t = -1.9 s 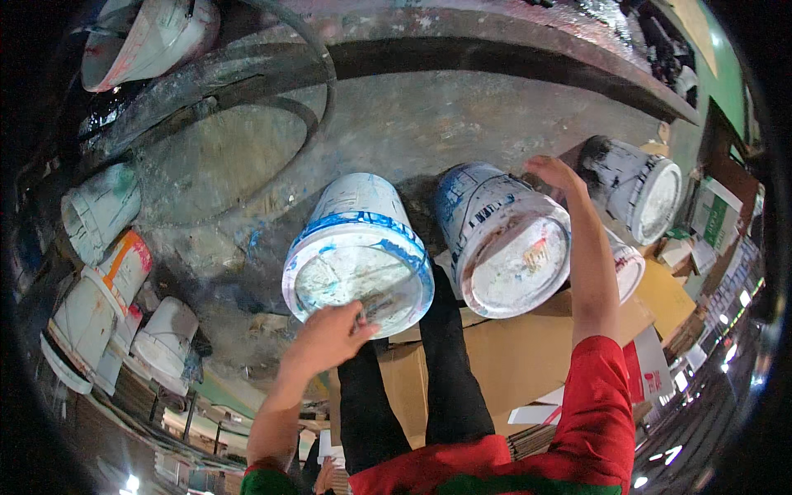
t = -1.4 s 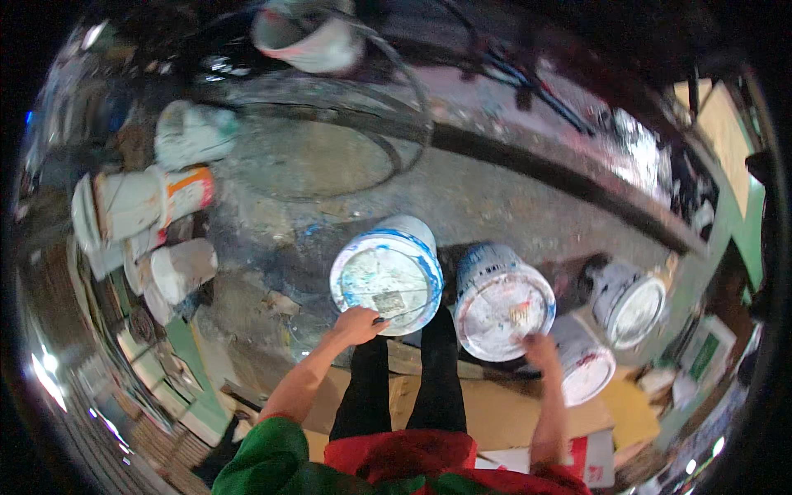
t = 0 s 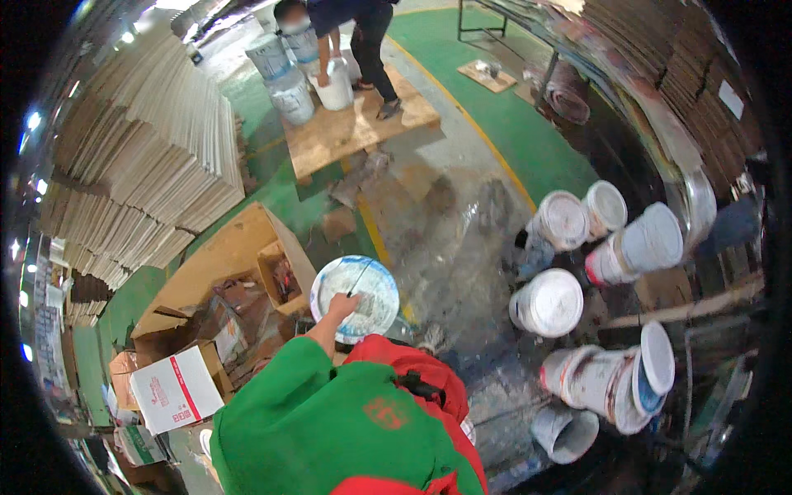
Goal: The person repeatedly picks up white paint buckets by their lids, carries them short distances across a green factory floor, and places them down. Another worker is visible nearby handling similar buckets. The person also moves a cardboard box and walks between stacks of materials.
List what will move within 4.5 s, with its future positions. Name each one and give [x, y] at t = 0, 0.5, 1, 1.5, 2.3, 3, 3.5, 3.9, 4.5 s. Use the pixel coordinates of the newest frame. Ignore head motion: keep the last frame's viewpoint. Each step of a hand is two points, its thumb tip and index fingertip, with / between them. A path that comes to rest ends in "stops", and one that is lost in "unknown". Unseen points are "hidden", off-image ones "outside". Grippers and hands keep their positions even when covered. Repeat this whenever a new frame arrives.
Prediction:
white bucket with blue-stained rim: [355, 298] [343, 287] [330, 254] [328, 180] [321, 129] [327, 108] [333, 92] [333, 84] [333, 84]
blue-smeared bucket with pinkish-white lid: [468, 431] [511, 327] [495, 233] [444, 157] [412, 117] [404, 113] [392, 107] [386, 106] [367, 94]
left hand: [357, 298]/[349, 302] [336, 279]/[329, 291] [323, 246]/[323, 260] [320, 176]/[320, 189] [320, 122]/[319, 128] [328, 96]/[324, 106] [332, 81]/[329, 91] [311, 136]/[312, 141] [332, 174]/[336, 183]
right hand: [455, 430]/[458, 434] [510, 329]/[511, 336] [493, 227]/[498, 233] [439, 139]/[448, 144] [408, 92]/[415, 97] [397, 91]/[405, 95] [388, 88]/[394, 91] [378, 91]/[383, 92] [356, 130]/[357, 130]

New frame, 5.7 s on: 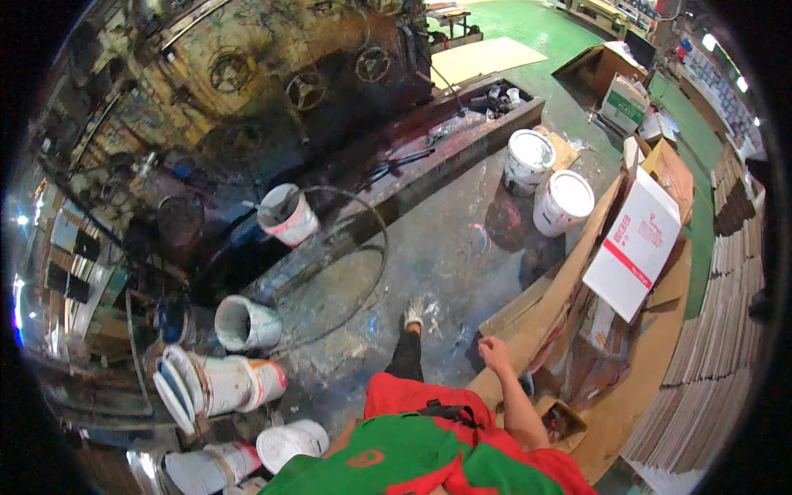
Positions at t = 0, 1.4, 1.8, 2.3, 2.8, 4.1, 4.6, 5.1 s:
white bucket with dark green stains: [528, 161] [528, 161] [528, 161] [530, 162] [526, 162] [523, 140] [525, 130] [502, 173]
white bucket with red stains: [564, 203] [564, 203] [572, 203] [588, 158] [586, 187] [538, 210] [453, 210] [342, 235]
left hand: [362, 424]/[360, 424] [524, 196]/[523, 193] [536, 189]/[537, 181] [548, 149]/[540, 149] [539, 146]/[532, 145] [528, 123]/[523, 119] [533, 111]/[527, 106] [506, 159]/[501, 153]
right hand: [481, 348]/[481, 346] [554, 233]/[547, 233] [559, 226]/[551, 225] [594, 196]/[588, 195] [581, 226]/[578, 229] [501, 239]/[498, 238] [418, 232]/[417, 222] [319, 235]/[324, 228]

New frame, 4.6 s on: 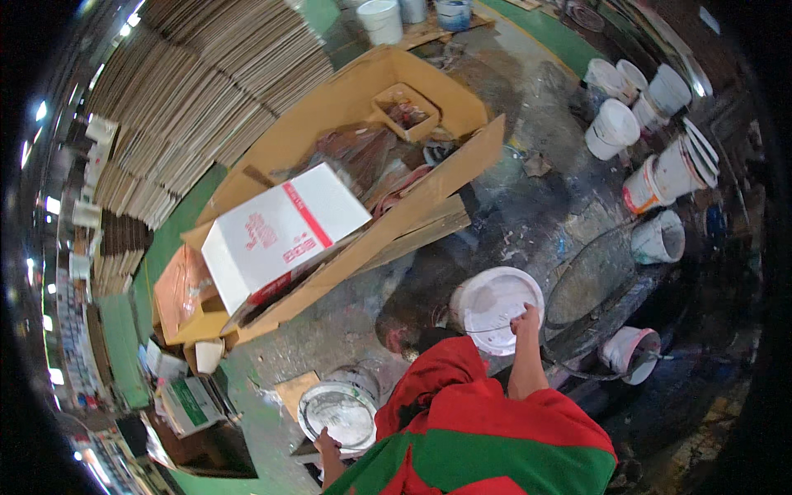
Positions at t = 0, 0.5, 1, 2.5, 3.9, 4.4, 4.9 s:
white bucket with dark green stains: [339, 412] [398, 367] [492, 247] [521, 150] [470, 63] [462, 58] [459, 52]
white bucket with red stains: [499, 309] [593, 312] [637, 267] [590, 92] [545, 41] [532, 22] [520, 13]
left hand: [324, 426]/[329, 435] [397, 374]/[400, 383] [503, 240]/[498, 253] [533, 123]/[532, 134] [482, 41]/[479, 48] [473, 36]/[471, 43] [473, 31]/[470, 37]
right hand: [525, 304]/[526, 315] [611, 314]/[608, 320] [655, 285]/[655, 287] [605, 104]/[608, 107] [551, 46]/[557, 51] [538, 28]/[544, 33] [525, 16]/[531, 23]

